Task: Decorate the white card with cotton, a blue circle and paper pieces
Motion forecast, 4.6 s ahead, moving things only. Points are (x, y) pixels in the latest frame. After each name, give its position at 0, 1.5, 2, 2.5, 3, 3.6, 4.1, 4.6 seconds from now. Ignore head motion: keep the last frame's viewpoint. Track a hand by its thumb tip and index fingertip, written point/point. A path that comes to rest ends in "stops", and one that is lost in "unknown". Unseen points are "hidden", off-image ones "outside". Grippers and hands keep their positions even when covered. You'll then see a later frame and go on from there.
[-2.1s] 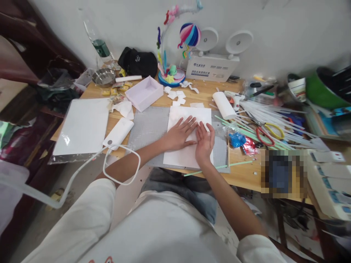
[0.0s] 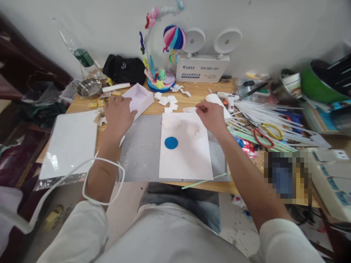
lilac open cardboard box: (138, 100) (166, 110) (160, 112) (130, 100) (126, 101) stops
thin white tissue scrap: hidden hidden (180, 114) (190, 108) stops
white layered tissue square: hidden hidden hidden hidden hidden (168, 104) (174, 105) (186, 120)
left hand: (136, 109)/(134, 102) (154, 127)/(159, 128) (150, 127)/(154, 128) (126, 119)/(129, 118) (129, 117)/(128, 105) (167, 110)/(168, 109) (174, 107)/(174, 105) (185, 121)/(184, 116)
right hand: (195, 112)/(193, 110) (178, 120)/(167, 120) (184, 106)/(177, 108) (192, 105)/(188, 104) (202, 122)/(198, 118) (191, 143)/(192, 132) (194, 132)/(198, 122) (191, 122)/(191, 122)

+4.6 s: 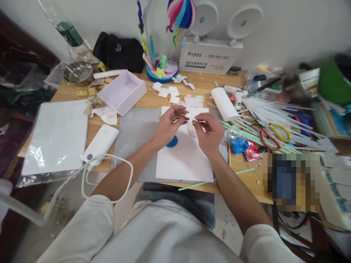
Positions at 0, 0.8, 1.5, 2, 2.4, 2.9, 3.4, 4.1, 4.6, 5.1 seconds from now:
left hand: (187, 118)/(187, 112) (191, 121)/(191, 113) (192, 123)/(190, 110) (191, 124)/(190, 108) (189, 123)/(190, 109) (189, 120)/(187, 110) (179, 112)/(181, 114) (190, 120)/(189, 121) stops

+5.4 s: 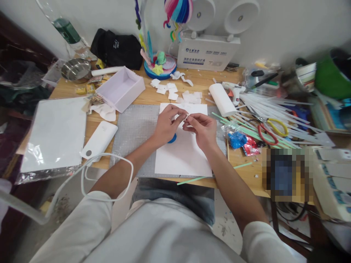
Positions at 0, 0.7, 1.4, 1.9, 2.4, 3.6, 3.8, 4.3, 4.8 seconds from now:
white layered tissue square: (187, 116) (188, 116) (188, 114) (203, 109) (199, 110) (188, 118) (189, 118) (184, 111) (173, 102)
left hand: (185, 115)/(187, 115) (185, 116)/(186, 113) (184, 111)/(185, 115) (191, 94)/(194, 94) (197, 107)/(198, 107) (186, 118)/(189, 118) (187, 118)/(189, 119) (176, 108)/(179, 113) (169, 101)/(172, 107)
right hand: (187, 117)/(188, 118) (187, 118)/(188, 120) (190, 116)/(191, 118) (207, 110)/(209, 112) (200, 111)/(200, 113) (188, 116)/(189, 117) (188, 116)/(188, 118) (195, 112)/(196, 113) (200, 98)/(198, 99)

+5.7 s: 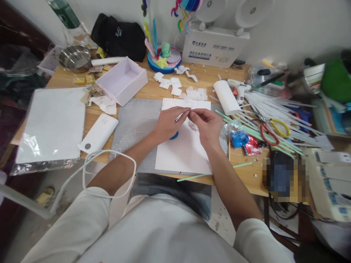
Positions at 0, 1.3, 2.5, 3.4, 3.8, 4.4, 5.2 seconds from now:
white layered tissue square: (190, 113) (191, 113) (177, 97) (183, 102) (191, 93) hidden hidden
white layered tissue square: (177, 91) (177, 91) hidden hidden hidden hidden (184, 110)
left hand: (188, 112)/(192, 112) (189, 114)/(195, 113) (172, 96)/(175, 100) (179, 101)/(182, 106) (170, 92)/(179, 97) (179, 106)/(181, 96) (185, 106)/(184, 101)
right hand: (189, 113)/(191, 112) (192, 114)/(189, 114) (204, 93)/(203, 96) (183, 96)/(186, 98) (196, 91)/(199, 91) (200, 93)/(202, 91) (185, 111)/(187, 108)

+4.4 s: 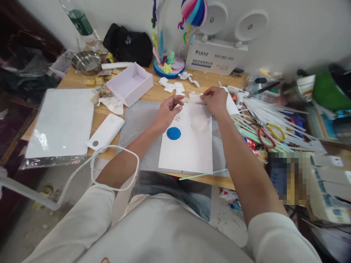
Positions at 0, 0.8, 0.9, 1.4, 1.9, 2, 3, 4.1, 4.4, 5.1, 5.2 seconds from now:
white layered tissue square: hidden (187, 112) (186, 112) (191, 117) (194, 112) (194, 112) (193, 111) (191, 113) (192, 114) (191, 114) (189, 115)
left hand: (183, 108)/(184, 99) (188, 109)/(187, 104) (188, 107)/(188, 105) (192, 112)/(191, 107) (194, 111)/(192, 111) (195, 113)/(192, 112) (189, 110)/(186, 110) (192, 112)/(191, 115) (192, 113)/(192, 115) (193, 108)/(189, 115) (191, 107)/(188, 115)
right hand: (201, 97)/(203, 95) (188, 113)/(190, 110) (190, 112)/(191, 111) (193, 115)/(194, 115) (194, 115)/(197, 115) (194, 115)/(198, 114) (200, 111)/(199, 111) (194, 115)/(193, 116) (192, 115)/(193, 116) (192, 116)/(192, 116) (190, 116)/(190, 117)

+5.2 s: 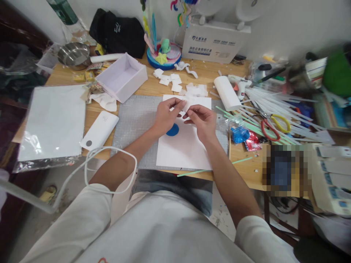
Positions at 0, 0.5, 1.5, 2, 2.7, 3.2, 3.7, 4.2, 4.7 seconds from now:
white layered tissue square: (186, 109) (187, 111) (194, 111) (194, 109) (193, 109) (191, 109) (192, 111) (193, 99) (194, 92)
left hand: (188, 100)/(185, 109) (191, 106)/(185, 106) (195, 112)/(194, 113) (194, 109)/(193, 111) (193, 108)/(191, 111) (192, 107)/(189, 111) (193, 109)/(191, 112) (184, 102)/(183, 106) (180, 100)/(181, 104)
right hand: (187, 111)/(188, 111) (187, 110)/(188, 113) (197, 104)/(199, 106) (197, 104)/(199, 107) (196, 104)/(197, 108) (194, 107)/(200, 105) (193, 107)/(193, 109) (206, 93)/(207, 97) unknown

